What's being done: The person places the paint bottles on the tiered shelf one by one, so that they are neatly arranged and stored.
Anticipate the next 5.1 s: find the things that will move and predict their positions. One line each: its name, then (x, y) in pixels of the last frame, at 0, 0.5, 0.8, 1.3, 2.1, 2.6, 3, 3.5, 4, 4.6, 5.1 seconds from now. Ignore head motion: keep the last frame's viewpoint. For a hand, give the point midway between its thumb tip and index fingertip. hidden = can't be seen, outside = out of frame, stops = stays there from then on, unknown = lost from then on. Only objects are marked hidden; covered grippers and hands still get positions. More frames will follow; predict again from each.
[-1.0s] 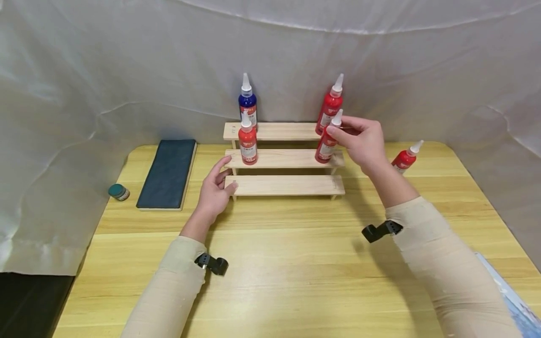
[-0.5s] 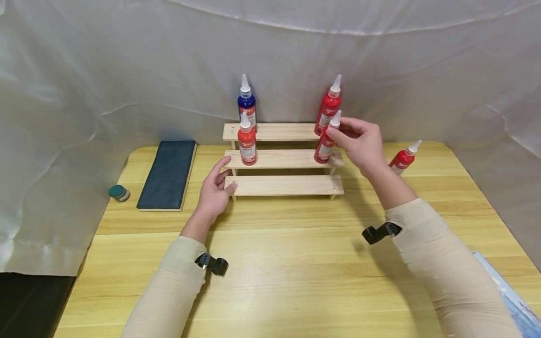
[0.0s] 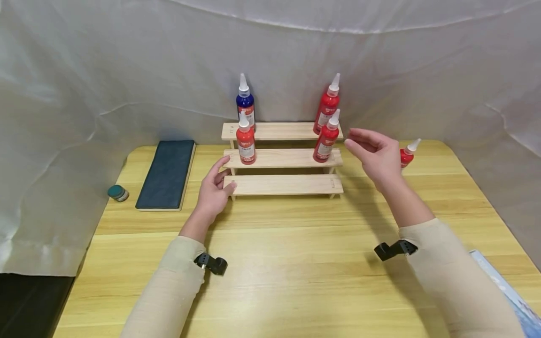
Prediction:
red paint bottle with white nozzle: (403, 159) (403, 159) (403, 159) (403, 159) (399, 162) (399, 162) (396, 167) (389, 173) (371, 178) (346, 177) (323, 171)
right hand: (350, 136) (376, 152) (394, 159) (419, 159) (408, 150) (406, 152) (406, 154) (398, 159) (380, 166) (355, 163) (332, 157)

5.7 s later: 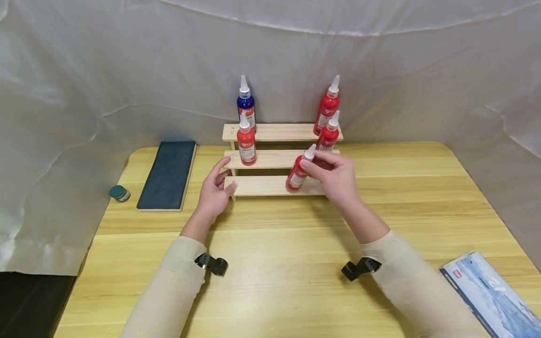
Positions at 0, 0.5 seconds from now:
right hand: (307, 157) (293, 159)

